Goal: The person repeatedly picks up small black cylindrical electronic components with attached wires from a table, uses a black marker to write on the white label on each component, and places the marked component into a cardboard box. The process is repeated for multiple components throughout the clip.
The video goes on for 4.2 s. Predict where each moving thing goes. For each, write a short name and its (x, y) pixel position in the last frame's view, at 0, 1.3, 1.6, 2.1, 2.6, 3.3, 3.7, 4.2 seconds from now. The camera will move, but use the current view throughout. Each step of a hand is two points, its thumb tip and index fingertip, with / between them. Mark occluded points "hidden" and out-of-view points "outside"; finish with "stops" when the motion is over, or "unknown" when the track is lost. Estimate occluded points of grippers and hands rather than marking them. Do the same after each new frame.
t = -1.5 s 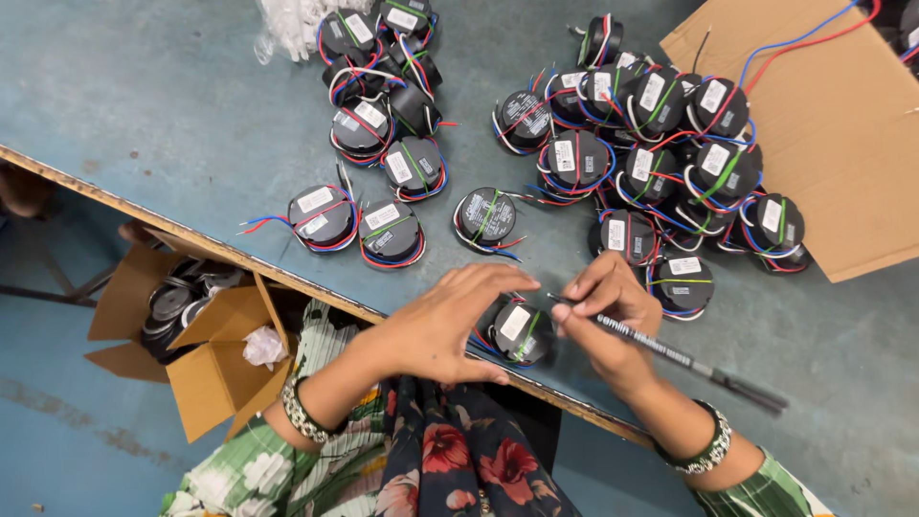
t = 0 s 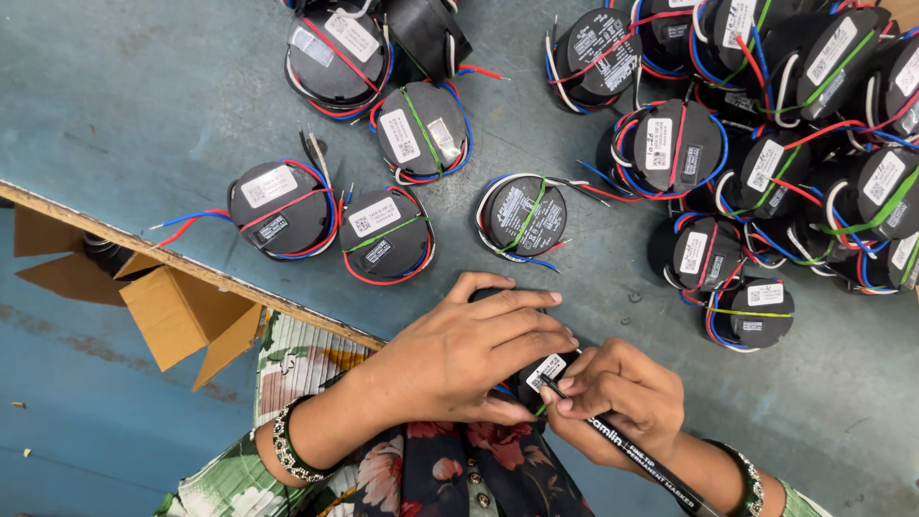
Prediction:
black permanent marker: (635, 452) (662, 462) (652, 463) (658, 459) (654, 455) (661, 455) (664, 459) (748, 439)
right hand: (544, 394)/(575, 405) (557, 393)/(588, 403) (551, 395)/(583, 406) (554, 394)/(588, 404) (552, 386)/(584, 398) (555, 381)/(588, 396) (554, 386)/(589, 399) (612, 361)/(649, 378)

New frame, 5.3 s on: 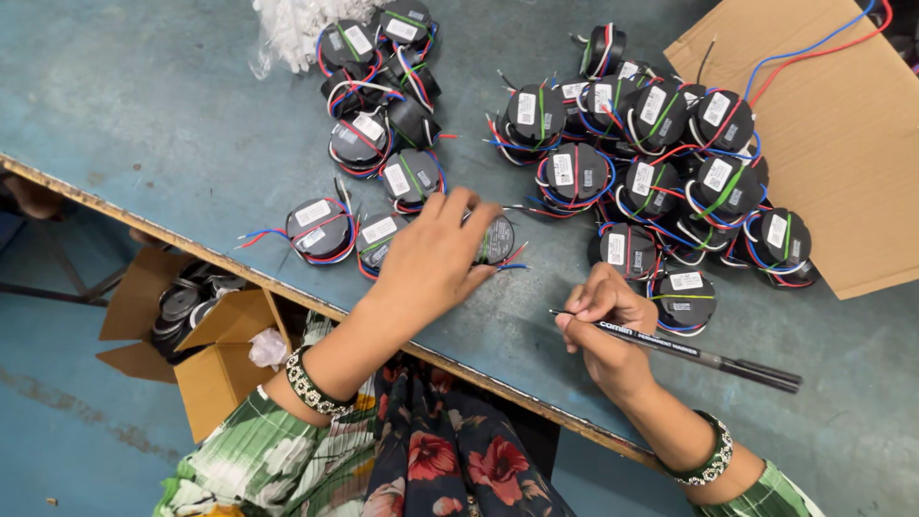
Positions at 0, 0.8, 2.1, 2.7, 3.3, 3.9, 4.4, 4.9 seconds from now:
black permanent marker: (678, 349) (676, 331) (671, 361) (661, 376) (585, 418) (575, 415) stops
black round wired component with green band: (488, 237) (487, 229) (493, 303) (517, 346) (504, 359) stops
left hand: (493, 277)/(502, 208) (509, 280)/(503, 217) (491, 334)/(466, 252) (526, 399)/(530, 309) (495, 415)/(521, 333) (495, 415)/(520, 341) stops
right hand: (562, 319)/(590, 323) (572, 310)/(598, 311) (557, 331)/(584, 337) (539, 346)/(567, 351) (513, 382)/(534, 386) (512, 387)/(534, 390) stops

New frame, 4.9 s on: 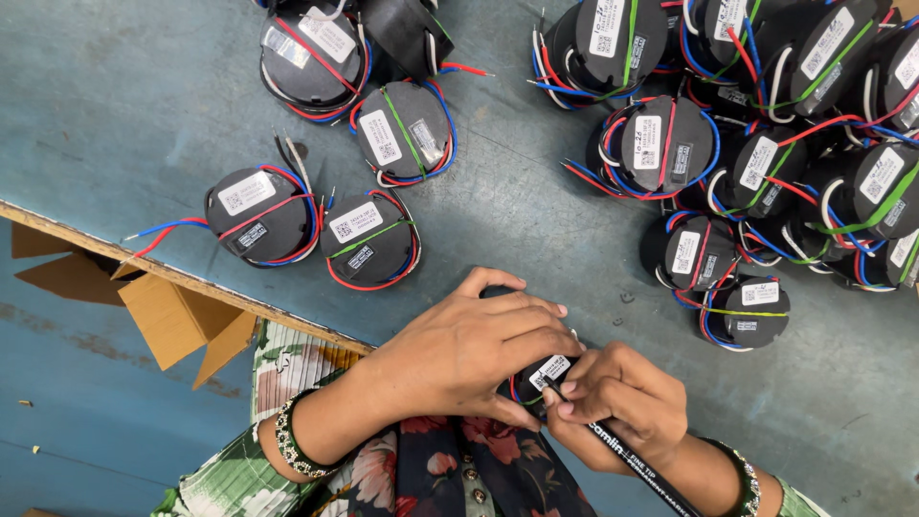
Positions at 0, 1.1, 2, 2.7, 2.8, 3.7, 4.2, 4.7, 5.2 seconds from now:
black permanent marker: (632, 460) (647, 463) (652, 460) (647, 459) (649, 460) (654, 459) (768, 431) (760, 440) (758, 399)
black round wired component with green band: (544, 376) (544, 378) (545, 380) (546, 380) (546, 380) (545, 381) (549, 379) (799, 74) outside
left hand: (526, 438)/(570, 352) (527, 440)/(569, 353) (528, 440)/(571, 353) (530, 441)/(572, 355) (530, 440)/(572, 353) (527, 442)/(569, 355) (535, 430)/(573, 344) (777, 173)/outside outside
right hand: (548, 394)/(578, 408) (553, 394)/(584, 411) (557, 388)/(589, 403) (553, 389)/(585, 404) (557, 385)/(588, 403) (557, 385)/(590, 401) (643, 343)/(677, 360) (610, 344)/(646, 363) (595, 345)/(634, 355)

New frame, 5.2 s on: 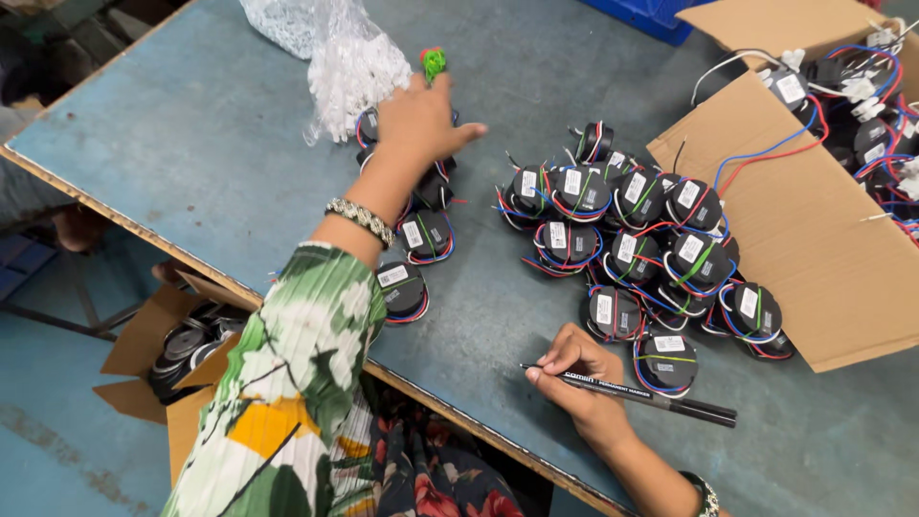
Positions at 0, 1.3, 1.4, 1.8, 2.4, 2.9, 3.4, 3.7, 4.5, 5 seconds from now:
black permanent marker: (632, 393) (654, 370) (651, 366) (646, 381) (591, 441) (578, 455) (574, 457) (575, 460) (577, 460) (581, 456)
black round wired component with green band: (497, 347) (497, 347) (497, 347) (497, 347) (504, 387) (502, 399) (502, 400) (501, 401) (502, 408) (502, 409)
left hand: (480, 132)/(442, 82) (381, 324)/(385, 249) (351, 319)/(347, 239) (506, 388)/(470, 300) (503, 427)/(510, 340) (508, 434)/(516, 354) (515, 426)/(518, 358) (515, 425)/(518, 359) (511, 438)/(517, 363) (510, 444)/(515, 363)
right hand: (533, 378)/(555, 376) (565, 354)/(587, 354) (564, 351)/(584, 351) (553, 356)/(571, 356) (513, 411)/(533, 414) (512, 431)/(532, 434) stops

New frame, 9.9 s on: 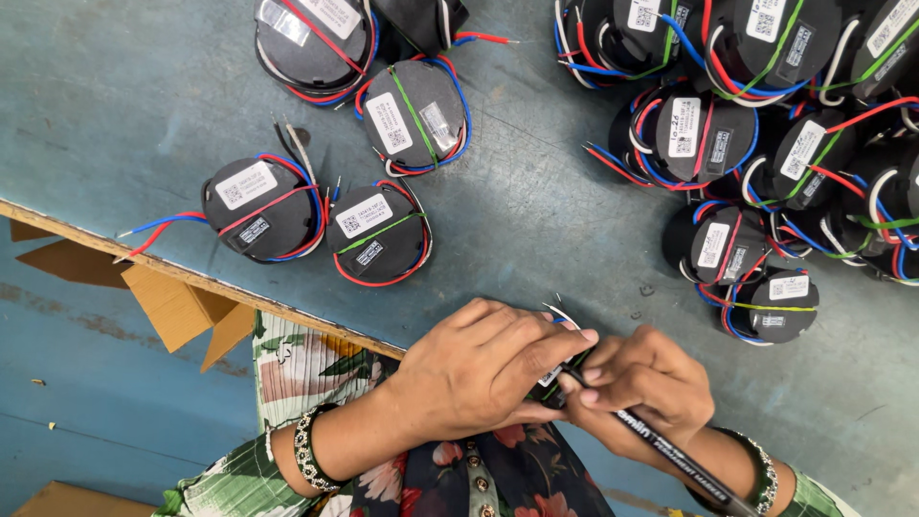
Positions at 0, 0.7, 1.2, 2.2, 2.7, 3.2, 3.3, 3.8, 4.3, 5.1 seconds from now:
black permanent marker: (669, 449) (689, 462) (697, 468) (744, 473) (673, 459) (645, 448) stops
black round wired component with green band: (551, 369) (555, 319) outside outside outside outside hidden hidden hidden hidden
black round wired component with green band: (414, 113) (414, 113) (414, 113) (557, 323) (560, 362) (548, 363) stops
left hand: (565, 419)/(585, 328) (562, 334)/(553, 223) outside (533, 331)/(575, 290) (562, 405)/(569, 322) (562, 423)/(572, 332) stops
right hand: (566, 382)/(597, 397) (584, 379)/(617, 405) (576, 375)/(612, 400) (592, 362)/(630, 388) (564, 376)/(601, 394) (550, 382)/(586, 402) (547, 378)/(583, 398) stops

